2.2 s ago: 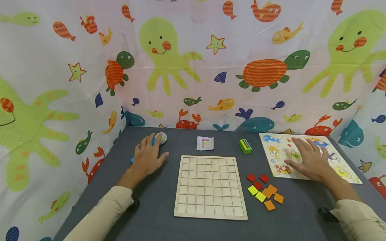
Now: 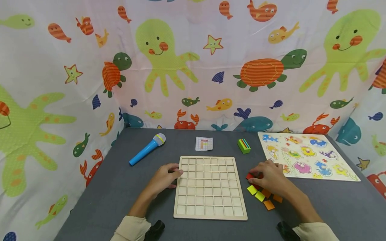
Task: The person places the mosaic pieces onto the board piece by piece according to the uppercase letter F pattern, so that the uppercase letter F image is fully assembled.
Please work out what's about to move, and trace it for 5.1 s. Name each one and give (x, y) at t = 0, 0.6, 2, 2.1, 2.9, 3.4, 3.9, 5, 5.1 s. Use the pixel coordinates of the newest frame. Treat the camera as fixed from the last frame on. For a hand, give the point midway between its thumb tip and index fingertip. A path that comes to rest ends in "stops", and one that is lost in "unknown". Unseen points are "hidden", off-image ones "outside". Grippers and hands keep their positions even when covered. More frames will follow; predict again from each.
red square tile: (249, 176) (249, 176) (222, 170) (220, 171) (208, 170) (204, 169) (202, 167) stops
right hand: (248, 177) (248, 177) (222, 170) (220, 170) (209, 170) (205, 169) (202, 166) stops

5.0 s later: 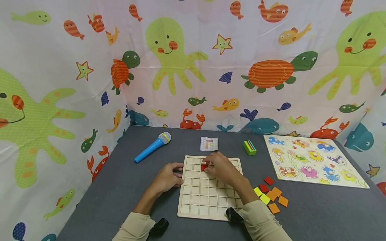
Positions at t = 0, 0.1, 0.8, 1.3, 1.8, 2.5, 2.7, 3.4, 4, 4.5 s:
right hand: (205, 166) (205, 166) (208, 166) (218, 167) (234, 169) (251, 171) (255, 171) (270, 179) (268, 182) (265, 180)

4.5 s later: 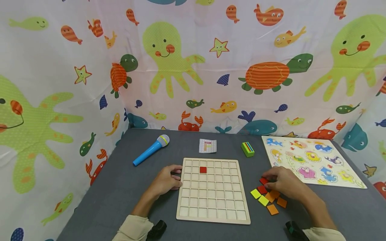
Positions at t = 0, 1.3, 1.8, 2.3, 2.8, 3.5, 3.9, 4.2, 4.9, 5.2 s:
red square tile: (264, 181) (250, 175) (238, 173) (227, 172) (219, 171) (214, 170) (212, 169) stops
right hand: (263, 181) (249, 174) (238, 172) (227, 171) (220, 170) (215, 169) stops

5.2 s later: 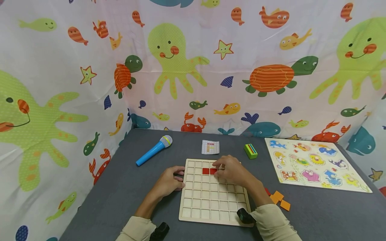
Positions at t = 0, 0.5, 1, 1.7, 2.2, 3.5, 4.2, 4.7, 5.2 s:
red square tile: (267, 191) (267, 191) (267, 191) (267, 191) (267, 191) (265, 188) (263, 186) (258, 185) (251, 182)
right hand: (215, 170) (224, 169) (237, 172) (253, 180) (260, 186) (264, 187) (261, 186) (256, 185) (250, 181)

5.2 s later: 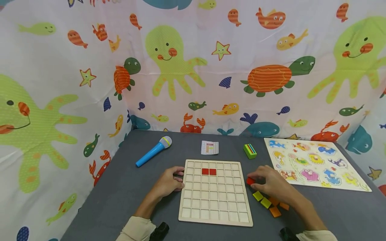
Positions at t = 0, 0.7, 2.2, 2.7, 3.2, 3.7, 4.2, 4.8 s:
red square tile: (250, 181) (235, 175) (221, 172) stops
right hand: (249, 181) (235, 175) (222, 171) (222, 171) (224, 172) (236, 173) (250, 177) (267, 186)

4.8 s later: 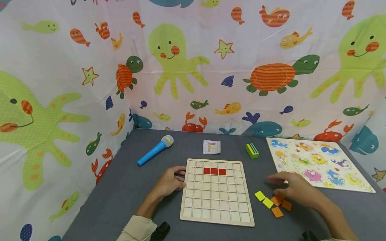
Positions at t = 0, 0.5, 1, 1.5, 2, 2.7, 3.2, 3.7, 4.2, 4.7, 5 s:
orange square tile: (280, 197) (280, 197) (280, 197) (282, 195) (279, 192) (265, 186) (253, 184) (242, 182) (233, 180) (222, 179) (215, 178)
right hand: (269, 186) (278, 191) (279, 193) (280, 193) (276, 191) (263, 187) (250, 183) (240, 182) (232, 179) (221, 178) (216, 177)

